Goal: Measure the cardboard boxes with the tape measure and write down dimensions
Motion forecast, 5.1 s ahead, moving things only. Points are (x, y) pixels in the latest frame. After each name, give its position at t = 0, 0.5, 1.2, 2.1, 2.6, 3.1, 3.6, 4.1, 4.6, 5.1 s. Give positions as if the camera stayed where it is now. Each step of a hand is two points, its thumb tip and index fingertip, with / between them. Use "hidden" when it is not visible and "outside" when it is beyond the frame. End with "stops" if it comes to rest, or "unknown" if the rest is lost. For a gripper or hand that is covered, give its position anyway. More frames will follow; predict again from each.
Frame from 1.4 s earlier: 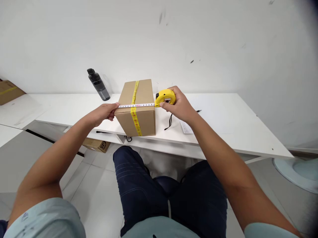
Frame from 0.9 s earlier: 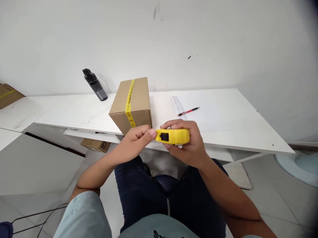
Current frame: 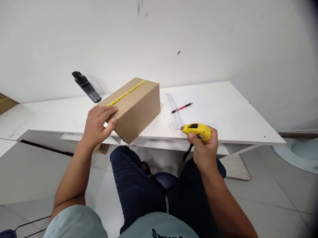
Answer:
cardboard box with yellow tape: (130, 108) (144, 109) (146, 106) (146, 106) (146, 106) (146, 106) (146, 106) (147, 106) (150, 111) (156, 118)
yellow tape measure: (197, 131) (194, 127) (168, 128) (199, 82) (199, 83) (200, 83) (168, 137) (178, 134) (218, 121) (205, 138)
left hand: (116, 119)/(119, 112) (101, 105)/(115, 107) (130, 135)/(132, 133) (109, 116)/(114, 106) (112, 115)/(114, 106) (117, 116)/(114, 114) (162, 151)/(155, 149) (124, 133)/(124, 121) (126, 149)/(122, 127) (139, 147)/(127, 128)
right hand: (188, 133)/(200, 128) (183, 129)/(197, 124) (161, 135)/(178, 116) (196, 88)/(205, 71) (198, 87)/(207, 69) (201, 87)/(211, 67) (164, 148)/(167, 121) (177, 132)/(181, 112) (215, 121)/(195, 102) unknown

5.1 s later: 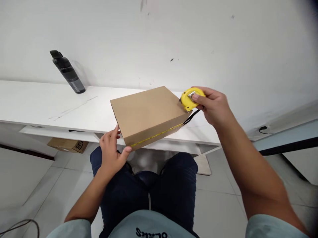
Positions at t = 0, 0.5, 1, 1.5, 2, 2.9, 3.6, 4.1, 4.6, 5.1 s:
cardboard box with yellow tape: (149, 117) (151, 116) (151, 116) (151, 116) (151, 116) (151, 116) (130, 106) (118, 97) stops
yellow tape measure: (195, 138) (182, 157) (183, 138) (168, 129) (175, 133) (162, 169) (195, 148) (160, 144) (162, 101) (172, 104)
red and black pen: (180, 107) (180, 107) (180, 107) (180, 107) (180, 107) (180, 107) (180, 107) (180, 107) (180, 107) (212, 88)
left hand: (130, 146)/(118, 125) (155, 154)/(167, 154) (131, 82)/(135, 85) (132, 97)/(135, 100) (140, 100)/(133, 99) (154, 160)/(145, 162) (163, 130)/(151, 115) (167, 142)/(164, 142) (165, 95)/(165, 100) (177, 102)/(171, 104)

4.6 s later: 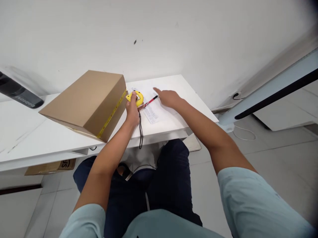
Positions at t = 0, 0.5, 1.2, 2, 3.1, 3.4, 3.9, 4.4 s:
yellow tape measure: (135, 99) (148, 98) (143, 95) stops
red and black pen: (151, 101) (185, 75) (149, 100) (150, 104) (154, 102) (155, 103) (155, 103) (160, 104)
left hand: (135, 91)/(138, 97) (152, 95)/(147, 98) (145, 91)/(142, 94) (147, 92)/(144, 95) (147, 94)/(142, 98) stops
right hand: (160, 99)/(155, 91) (178, 79)/(173, 83) (146, 109)/(150, 110) (146, 112)/(149, 113) (146, 111)/(149, 112) (146, 112)/(149, 113) (147, 111)/(150, 113) (148, 107)/(151, 108)

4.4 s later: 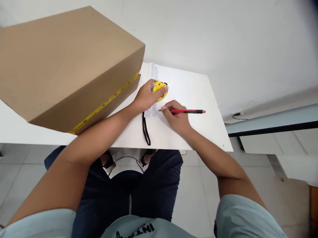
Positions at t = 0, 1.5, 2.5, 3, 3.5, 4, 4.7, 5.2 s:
cardboard box with yellow tape: (72, 69) (72, 69) (60, 139) hidden hidden hidden hidden hidden
yellow tape measure: (160, 90) (139, 179) (153, 196) (168, 216) (194, 223) (157, 144) (166, 148) (167, 146)
left hand: (167, 87)/(157, 91) (78, 232)/(72, 183) (91, 165)/(82, 156) outside unknown
right hand: (162, 107)/(165, 110) (134, 194)/(126, 175) unknown

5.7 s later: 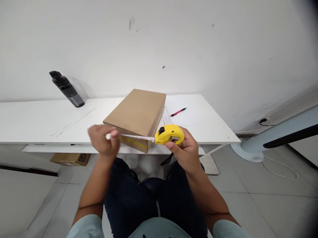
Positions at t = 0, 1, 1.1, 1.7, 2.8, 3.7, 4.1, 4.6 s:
cardboard box with yellow tape: (136, 119) (142, 117) (142, 117) (134, 118) stops
yellow tape measure: (169, 135) (185, 147) (185, 147) (182, 145) (184, 124) (175, 109) stops
left hand: (123, 138)/(120, 133) (152, 132)/(149, 121) (148, 132)/(145, 121) (105, 131)/(110, 121) (87, 129)/(87, 126) (91, 128)/(95, 121) (97, 128)/(100, 121) (99, 128)/(99, 121)
right hand: (164, 142)/(167, 129) (188, 146)/(182, 146) (187, 146)/(182, 145) (184, 144)/(181, 145) (182, 130)/(189, 117) (173, 115)/(179, 98) stops

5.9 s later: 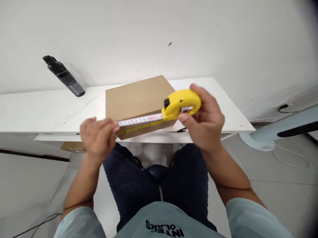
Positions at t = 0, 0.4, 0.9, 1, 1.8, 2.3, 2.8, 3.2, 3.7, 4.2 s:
cardboard box with yellow tape: (139, 106) (139, 106) (139, 106) (139, 106) (146, 108) (152, 102) (152, 110) (156, 110) (159, 107) (160, 105)
yellow tape measure: (181, 104) (169, 135) (169, 146) (173, 140) (173, 137) (190, 140) (189, 141) (185, 126) (186, 122) (173, 143)
left hand: (116, 124)/(114, 123) (155, 145)/(148, 130) (145, 163)/(142, 155) (135, 158)/(128, 149) (128, 150)/(117, 136) (115, 151)/(104, 126) (114, 143)/(101, 119) (127, 141)/(109, 121) (141, 142)/(119, 129) (162, 158)/(165, 153)
right hand: (175, 114)/(185, 87) (165, 145)/(167, 121) (169, 150)/(176, 123) (172, 144)/(186, 119) (173, 141)/(179, 117) (190, 148)/(201, 106) (191, 148)/(203, 104) (185, 134)/(213, 101) (185, 125)/(202, 106) (172, 146)/(181, 124)

